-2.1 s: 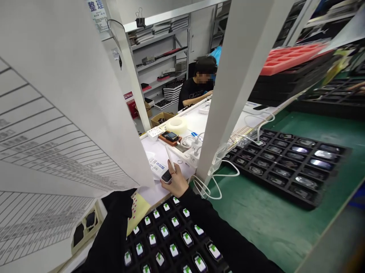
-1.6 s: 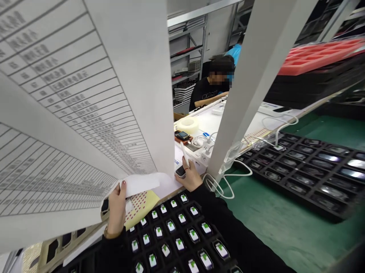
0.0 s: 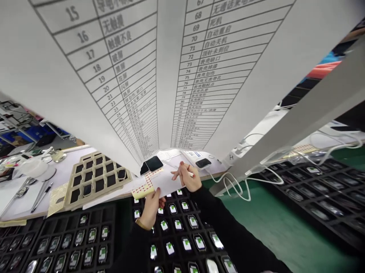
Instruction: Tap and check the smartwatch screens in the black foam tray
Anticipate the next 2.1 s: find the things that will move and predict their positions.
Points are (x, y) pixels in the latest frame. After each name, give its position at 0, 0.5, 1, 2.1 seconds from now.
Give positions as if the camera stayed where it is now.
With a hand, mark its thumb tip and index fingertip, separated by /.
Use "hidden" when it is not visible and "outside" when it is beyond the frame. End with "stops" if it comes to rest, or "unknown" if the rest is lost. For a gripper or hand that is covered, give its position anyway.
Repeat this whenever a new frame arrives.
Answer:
white pen with red tip: (182, 170) (168, 162) (173, 162) (175, 164)
left hand: (161, 187)/(163, 197) (161, 184)/(163, 197) (161, 185)/(163, 198) (183, 227)/(170, 226)
right hand: (179, 163)/(178, 173) (162, 158)/(160, 163) (158, 165)/(167, 170) (162, 168)/(168, 171)

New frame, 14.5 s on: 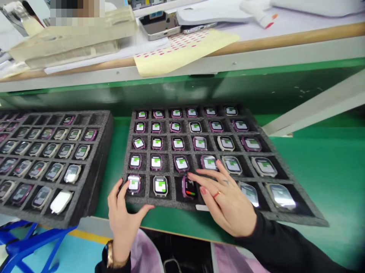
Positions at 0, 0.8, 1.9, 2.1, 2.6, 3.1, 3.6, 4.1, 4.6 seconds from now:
left hand: (148, 199)/(128, 182) (149, 201)/(130, 186) (129, 205)/(130, 190) (129, 205)/(128, 188) (130, 203)/(128, 186) (164, 211)/(167, 206) (164, 208)/(167, 206) (187, 212)/(194, 209) (197, 210)/(201, 206)
right hand: (203, 190)/(188, 176) (186, 198)/(167, 184) (252, 215)/(239, 197) unknown

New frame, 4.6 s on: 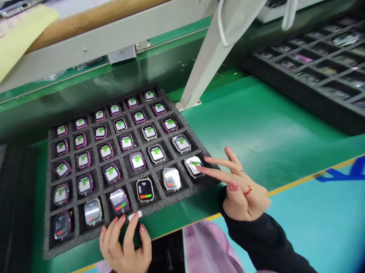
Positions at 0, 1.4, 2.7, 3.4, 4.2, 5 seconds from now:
left hand: (136, 221)/(135, 218) (133, 219)/(134, 218) (130, 222)/(134, 217) (129, 227)/(134, 220) (73, 250)/(48, 248) (66, 252)/(43, 242)
right hand: (230, 181)/(206, 171) (231, 162)/(206, 155) (193, 151)/(175, 149) (163, 170)/(148, 166) (133, 182)/(123, 180) (100, 196)/(94, 195)

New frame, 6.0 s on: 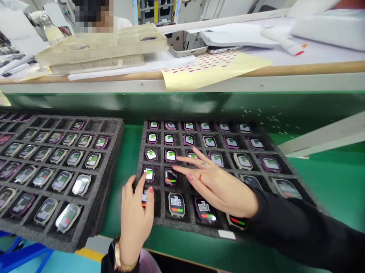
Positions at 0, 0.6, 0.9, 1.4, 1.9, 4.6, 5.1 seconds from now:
black foam tray of lit smartwatches: (208, 171) (208, 171) (208, 171) (208, 171) (208, 171) hidden (217, 200)
left hand: (147, 191)/(145, 173) (144, 191)/(137, 173) stops
right hand: (190, 177)/(171, 171) (156, 162)/(146, 156) (171, 158)/(159, 155) (182, 160)/(169, 155) (206, 165)/(189, 157) outside outside/(341, 177)

